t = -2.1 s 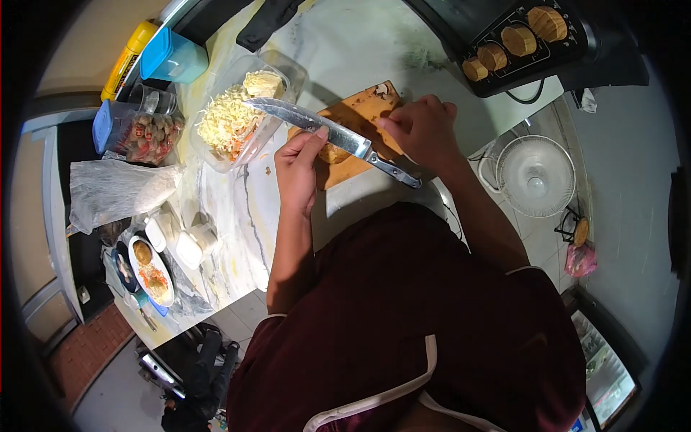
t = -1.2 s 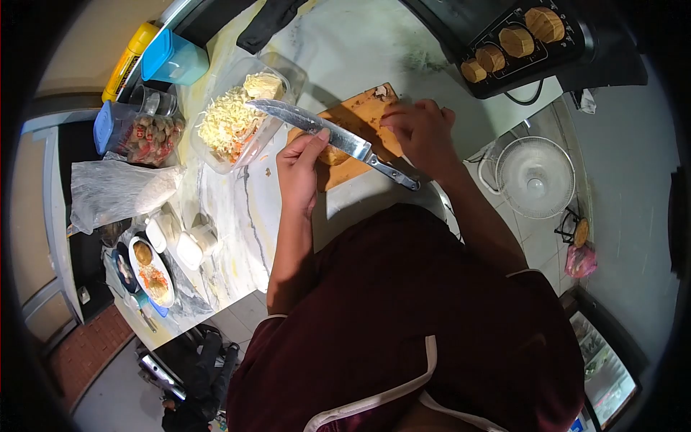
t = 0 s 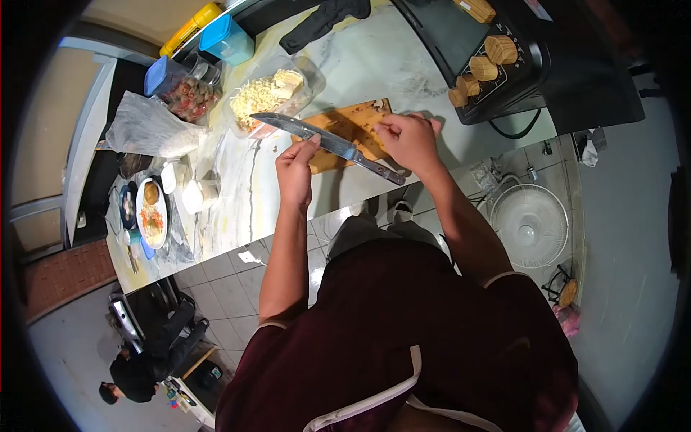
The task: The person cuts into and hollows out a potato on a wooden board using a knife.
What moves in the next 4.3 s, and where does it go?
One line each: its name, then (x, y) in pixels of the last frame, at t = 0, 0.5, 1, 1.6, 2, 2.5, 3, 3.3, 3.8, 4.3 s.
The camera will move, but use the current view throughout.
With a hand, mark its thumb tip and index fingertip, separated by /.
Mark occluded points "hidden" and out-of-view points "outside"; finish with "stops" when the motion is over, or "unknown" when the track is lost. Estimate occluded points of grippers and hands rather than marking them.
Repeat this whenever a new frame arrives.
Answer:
large kitchen knife: (329, 141) (326, 134) (343, 103) (360, 100) (353, 104) stops
potato: (324, 139) (324, 139) (324, 139) (341, 133) (350, 132) (353, 133) stops
left hand: (316, 141)/(321, 142) (316, 129)/(321, 137) (329, 114)/(333, 113) (341, 152)/(327, 127) (349, 145)/(339, 126) (346, 138)/(341, 126) (353, 137)/(345, 123) (352, 134)/(342, 122) (351, 138)/(342, 124) (352, 140)/(344, 125)
right hand: (385, 132)/(378, 121) (362, 136)/(369, 118) (362, 139)/(370, 116) (371, 122)/(373, 121) (361, 120)/(365, 123) (364, 121)/(368, 123) stops

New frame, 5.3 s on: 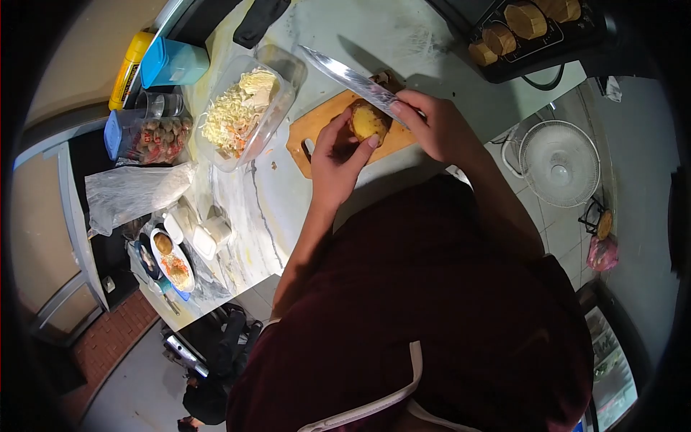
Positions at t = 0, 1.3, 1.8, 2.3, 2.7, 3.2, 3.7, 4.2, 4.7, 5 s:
large kitchen knife: (378, 96) (406, 99) (399, 95) (386, 116) (402, 126) (410, 132) (407, 129) (405, 125) (399, 98) (391, 75)
potato: (367, 121) (369, 120) (367, 121) (366, 125) (365, 127) (367, 128) (365, 127) (365, 125) (363, 120) (347, 123)
left hand: (374, 144)/(349, 112) (374, 141)/(352, 109) (370, 142)/(347, 108) (370, 145)/(346, 107) (369, 144)/(344, 107) (370, 146)/(346, 108) (369, 144)/(346, 108) (368, 143)/(347, 109) (364, 139)/(344, 109) (347, 139)/(330, 114)
right hand: (396, 106)/(397, 108) (416, 110)/(425, 117) (395, 96)/(399, 103) (382, 111)/(388, 115) (397, 122)/(394, 120) (404, 130)/(412, 131) (400, 127)/(417, 129) (395, 125)/(413, 125) (388, 81)/(397, 87) (379, 50)/(388, 56)

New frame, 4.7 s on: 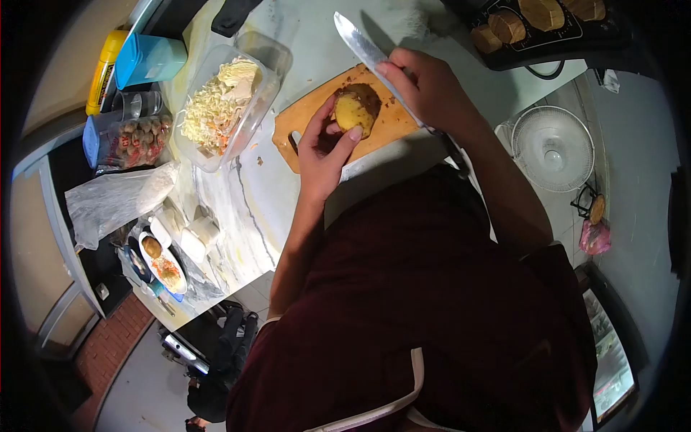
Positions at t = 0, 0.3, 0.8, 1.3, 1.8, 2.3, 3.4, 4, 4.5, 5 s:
large kitchen knife: (395, 86) (389, 62) (374, 30) (424, 70) (415, 58) (359, 92) (333, 105) (329, 105) (337, 97) (356, 86)
potato: (355, 110) (338, 113) (313, 114) (303, 126) (304, 129) (317, 122) (332, 124) (332, 125) (332, 122) (331, 117)
left hand: (357, 131)/(334, 98) (338, 131)/(318, 104) (313, 127)/(294, 99) (299, 139)/(286, 111) (296, 144)/(288, 113) (300, 137)/(305, 101) (332, 138)/(316, 108) (331, 136)/(314, 107) (329, 134)/(313, 106) (325, 132)/(316, 105)
right hand: (384, 68)/(393, 74) (375, 34)/(384, 40) (367, 8)/(373, 5) (424, 68)/(426, 56) (409, 83)/(401, 72) (373, 102)/(373, 98) (349, 112)/(356, 109) (347, 111)/(354, 114) (347, 104)/(357, 106) (362, 94)/(357, 95)

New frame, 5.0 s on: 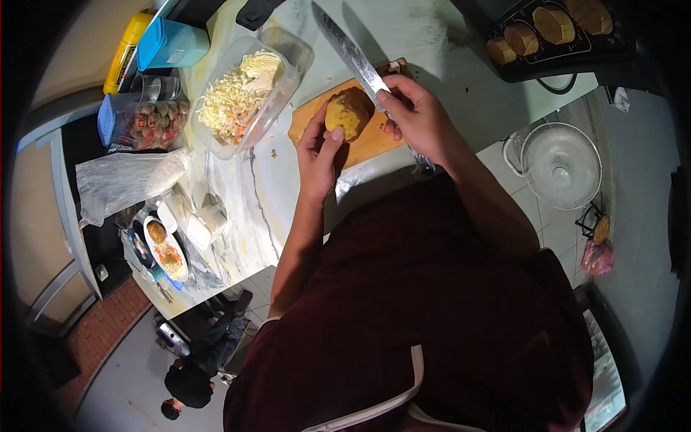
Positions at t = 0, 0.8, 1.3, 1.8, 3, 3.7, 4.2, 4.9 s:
large kitchen knife: (375, 86) (336, 97) (338, 95) (335, 94) (340, 96) (331, 85) (337, 83) (346, 78)
left hand: (341, 129)/(334, 103) (346, 133)/(331, 105) (349, 135)/(332, 104) (350, 134)/(334, 103) (351, 133)/(335, 104) (347, 121)/(325, 95) (349, 121)/(330, 102) (353, 121)/(331, 102)
right hand: (380, 95)/(376, 95) (358, 103)/(366, 106) (356, 101)/(364, 103) (357, 98)/(365, 101) (359, 104)/(371, 102) (355, 93)/(360, 88) (351, 89)/(360, 92) (357, 84)/(367, 92)

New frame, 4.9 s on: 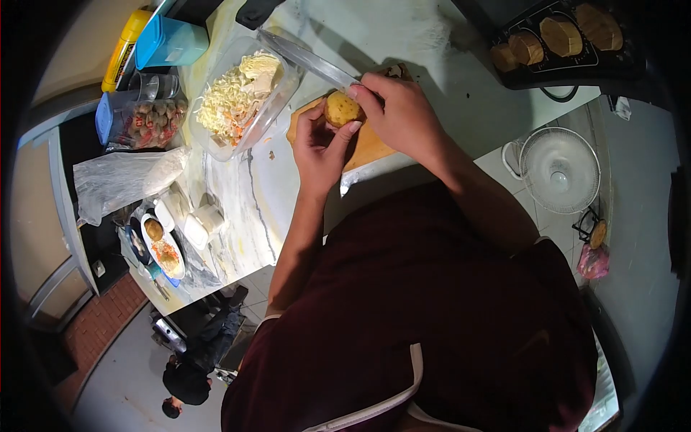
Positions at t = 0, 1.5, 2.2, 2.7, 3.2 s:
potato: (343, 109) (349, 121) stops
left hand: (352, 125)/(330, 106) (356, 140)/(333, 108) (360, 140)/(336, 109) (361, 144)/(340, 111) (355, 143)/(330, 112)
right hand: (357, 89)/(367, 97) (360, 100)/(371, 101) (360, 97)/(370, 100) (360, 98)/(370, 99) (357, 106)/(366, 104)

